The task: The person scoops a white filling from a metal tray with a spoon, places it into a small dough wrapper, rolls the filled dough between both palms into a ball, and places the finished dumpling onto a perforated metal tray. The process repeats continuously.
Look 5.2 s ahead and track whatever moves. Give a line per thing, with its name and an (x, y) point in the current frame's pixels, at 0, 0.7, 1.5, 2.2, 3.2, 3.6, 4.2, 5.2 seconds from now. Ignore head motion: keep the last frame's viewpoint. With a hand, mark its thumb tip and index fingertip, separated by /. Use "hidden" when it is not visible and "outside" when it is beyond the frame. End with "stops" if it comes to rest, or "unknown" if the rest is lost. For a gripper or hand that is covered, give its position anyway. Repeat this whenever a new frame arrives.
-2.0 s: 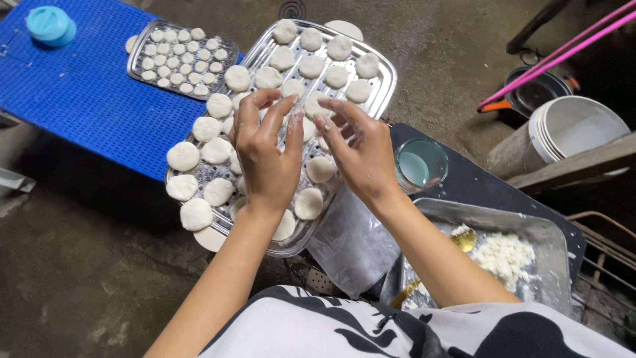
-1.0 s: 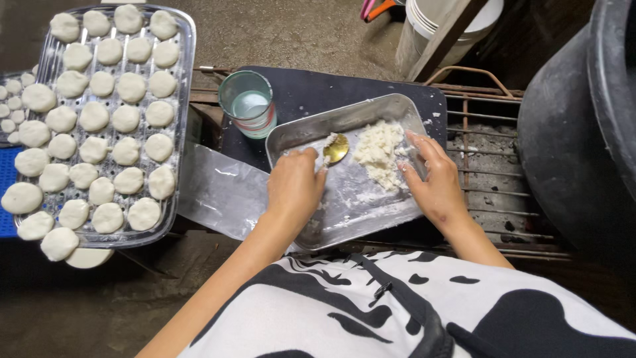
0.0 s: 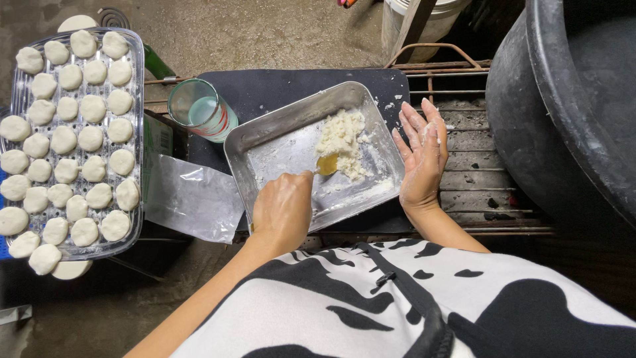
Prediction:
gold spoon: (303, 184) (325, 192) (301, 166) (264, 190) (227, 230) stops
white dough piece: (348, 169) (367, 174) (370, 139) (370, 149) (301, 153) (288, 144) (301, 160) hidden
left hand: (294, 199)/(300, 192) (324, 196)/(328, 195) (298, 182)/(311, 160) (264, 184)/(267, 177) (226, 107)/(207, 137) (214, 105)/(231, 121) (297, 187)/(286, 151) (335, 146)/(313, 98)
right hand: (434, 128)/(425, 103) (431, 125)/(415, 99) (396, 83)/(351, 76) (374, 99)/(342, 96) (312, 114)/(284, 118) (308, 105)/(272, 108) (307, 110)/(284, 113) (328, 115)/(279, 110)

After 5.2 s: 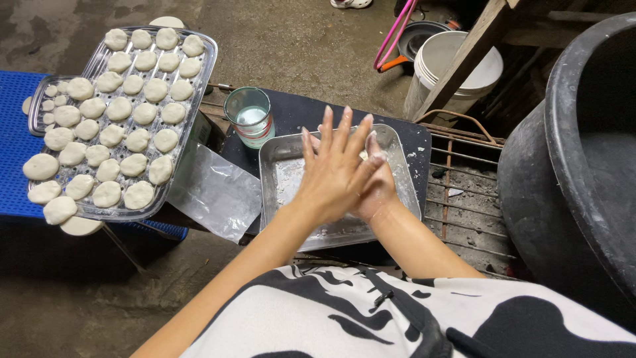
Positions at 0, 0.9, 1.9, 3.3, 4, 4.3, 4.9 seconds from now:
left hand: (382, 156)/(369, 115) (409, 137)/(401, 90) (391, 155)/(382, 113) (360, 144)/(348, 112) (369, 137)/(354, 100) (406, 129)/(396, 82) (390, 100)/(381, 54)
right hand: (376, 133)/(332, 119) (365, 137)/(316, 133) (389, 123)/(347, 113) (384, 128)/(339, 125) (387, 115)/(338, 110) (356, 126)/(319, 117) (372, 120)/(331, 103)

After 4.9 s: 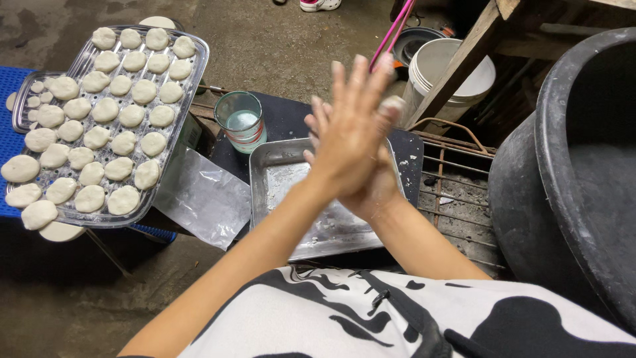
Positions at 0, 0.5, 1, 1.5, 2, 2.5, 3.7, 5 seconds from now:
white dough piece: hidden (349, 155) (338, 158) (345, 163) (346, 170) (328, 161) hidden (340, 141)
left hand: (392, 107)/(384, 60) (311, 77)/(310, 46) (293, 89)/(299, 66) (315, 109)/(318, 87) (324, 133)/(328, 123) (295, 106)/(296, 94) (305, 106)/(303, 86) (302, 114)/(309, 105)
right hand: (373, 126)/(331, 107) (384, 108)/(351, 81) (364, 118)/(344, 81) (368, 108)/(345, 77) (379, 95)/(342, 68) (370, 109)/(329, 81) (348, 126)/(319, 113) (343, 142)/(339, 129)

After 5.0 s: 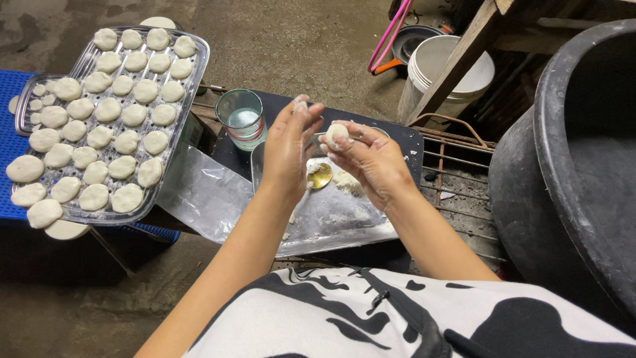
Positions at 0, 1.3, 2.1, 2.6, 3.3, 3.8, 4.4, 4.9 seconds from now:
white dough piece: (337, 136) (333, 144) (324, 137) (315, 136) (286, 151) (269, 153) (235, 155) (229, 146)
left hand: (298, 110)/(306, 101) (316, 133)/(319, 131) (318, 141)/(315, 130) (309, 142)/(308, 125) (277, 143)/(283, 143) (256, 143)/(264, 131) (224, 161)/(234, 137) (218, 159)/(231, 133)
right hand: (339, 137)/(335, 125) (345, 139)/(338, 133) (343, 128)/(337, 127) (327, 129)/(323, 126) (290, 162)/(287, 132) (274, 147)/(276, 140) (253, 157)/(253, 147) (247, 147)/(250, 138)

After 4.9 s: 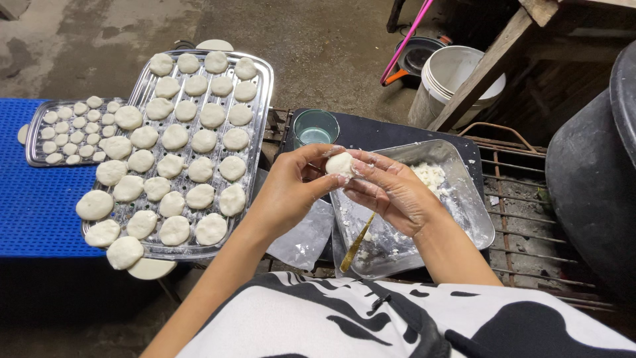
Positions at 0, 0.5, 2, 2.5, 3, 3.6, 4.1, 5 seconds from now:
white dough piece: (341, 166) (344, 175) (281, 217) (239, 229) (154, 276) (143, 282) (147, 278) (188, 247)
left hand: (344, 181)/(346, 153) (344, 184)/(342, 158) (279, 209)/(276, 198) (254, 227)/(243, 202) (168, 266)/(152, 257) (162, 289)/(151, 265) (159, 280)/(155, 259) (370, 194)/(368, 184)
right hand: (360, 166)/(349, 156) (360, 174)/(348, 164) (297, 216)/(291, 201) (261, 207)/(258, 207) (189, 255)/(181, 244) (189, 292)/(169, 259) (200, 273)/(176, 247) (424, 156)/(412, 148)

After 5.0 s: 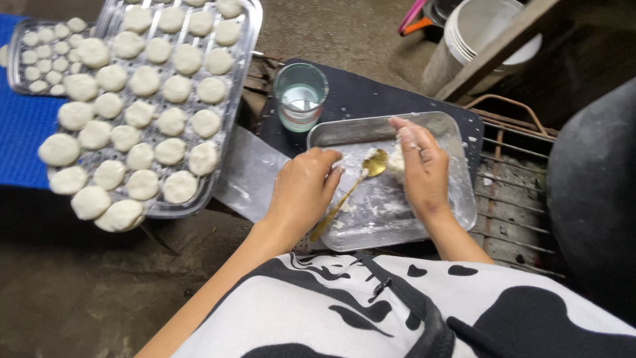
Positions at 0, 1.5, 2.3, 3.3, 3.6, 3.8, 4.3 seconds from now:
gold spoon: (348, 195) (368, 170) (359, 176) (375, 160) (369, 186) stops
white dough piece: hidden (402, 168) (402, 168) (387, 150) (386, 148) (387, 150) (380, 153)
left hand: (339, 169)/(338, 157) (349, 176)/(350, 174) (339, 180)/(340, 180) (359, 148)/(356, 135) (379, 149)/(382, 116) (386, 164)/(390, 127) (377, 160)/(376, 148)
right hand: (403, 132)/(392, 122) (482, 144)/(479, 119) (412, 168)/(412, 145) (398, 145)/(381, 146) (399, 149)/(382, 139) (401, 141)/(382, 136) (388, 150)/(376, 145)

